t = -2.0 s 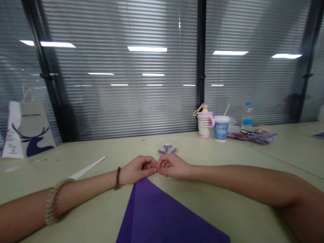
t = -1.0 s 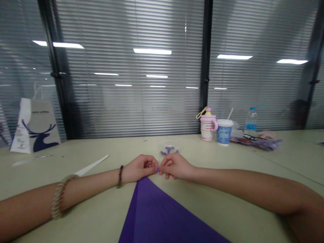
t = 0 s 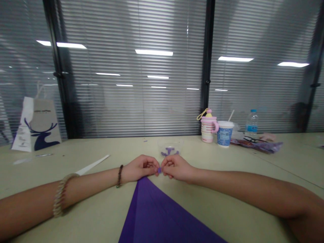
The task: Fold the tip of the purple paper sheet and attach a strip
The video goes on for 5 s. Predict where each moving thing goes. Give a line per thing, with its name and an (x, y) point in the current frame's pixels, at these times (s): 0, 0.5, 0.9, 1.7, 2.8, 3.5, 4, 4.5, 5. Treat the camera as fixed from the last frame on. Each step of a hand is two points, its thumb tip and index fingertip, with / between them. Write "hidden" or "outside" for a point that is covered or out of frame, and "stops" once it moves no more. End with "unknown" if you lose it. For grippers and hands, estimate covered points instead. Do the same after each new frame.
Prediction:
purple paper sheet: (161, 218) (161, 218) (161, 218) (161, 218) (161, 218) (163, 215) (165, 212) (172, 213) (171, 212)
left hand: (160, 170)/(160, 172) (159, 173)/(160, 173) (160, 172)/(159, 172) (160, 172)/(159, 172) (160, 181)/(158, 176) (159, 185)/(153, 181) (161, 171)/(155, 172) (159, 173)/(149, 177) (159, 171)/(152, 175)
right hand: (164, 172)/(162, 171) (164, 171)/(162, 171) (163, 170)/(161, 170) (163, 171)/(163, 172) (163, 170)/(163, 169) (159, 172)/(161, 169) (154, 194)/(158, 174) (158, 183)/(161, 178) (160, 185)/(162, 179)

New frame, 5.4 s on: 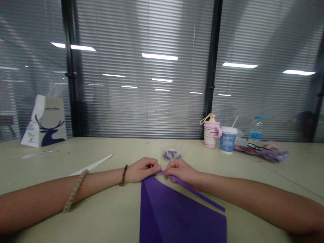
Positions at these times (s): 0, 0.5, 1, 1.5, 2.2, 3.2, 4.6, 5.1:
long purple paper strip: (191, 190) (196, 194) (195, 185) (195, 176) (197, 193) (186, 207) (195, 201) (195, 199)

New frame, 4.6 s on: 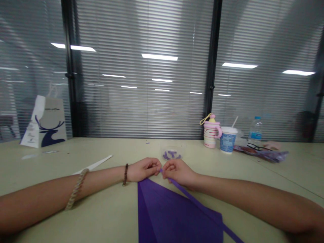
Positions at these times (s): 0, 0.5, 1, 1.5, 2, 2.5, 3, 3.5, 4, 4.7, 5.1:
long purple paper strip: (195, 201) (195, 199) (195, 199) (195, 199) (190, 198) (186, 205) (184, 208) stops

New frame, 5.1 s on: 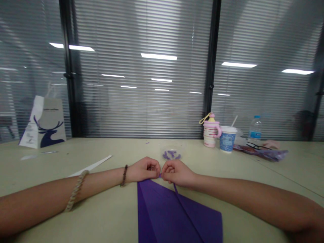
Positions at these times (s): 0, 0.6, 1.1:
long purple paper strip: (184, 209) (190, 203) (196, 205)

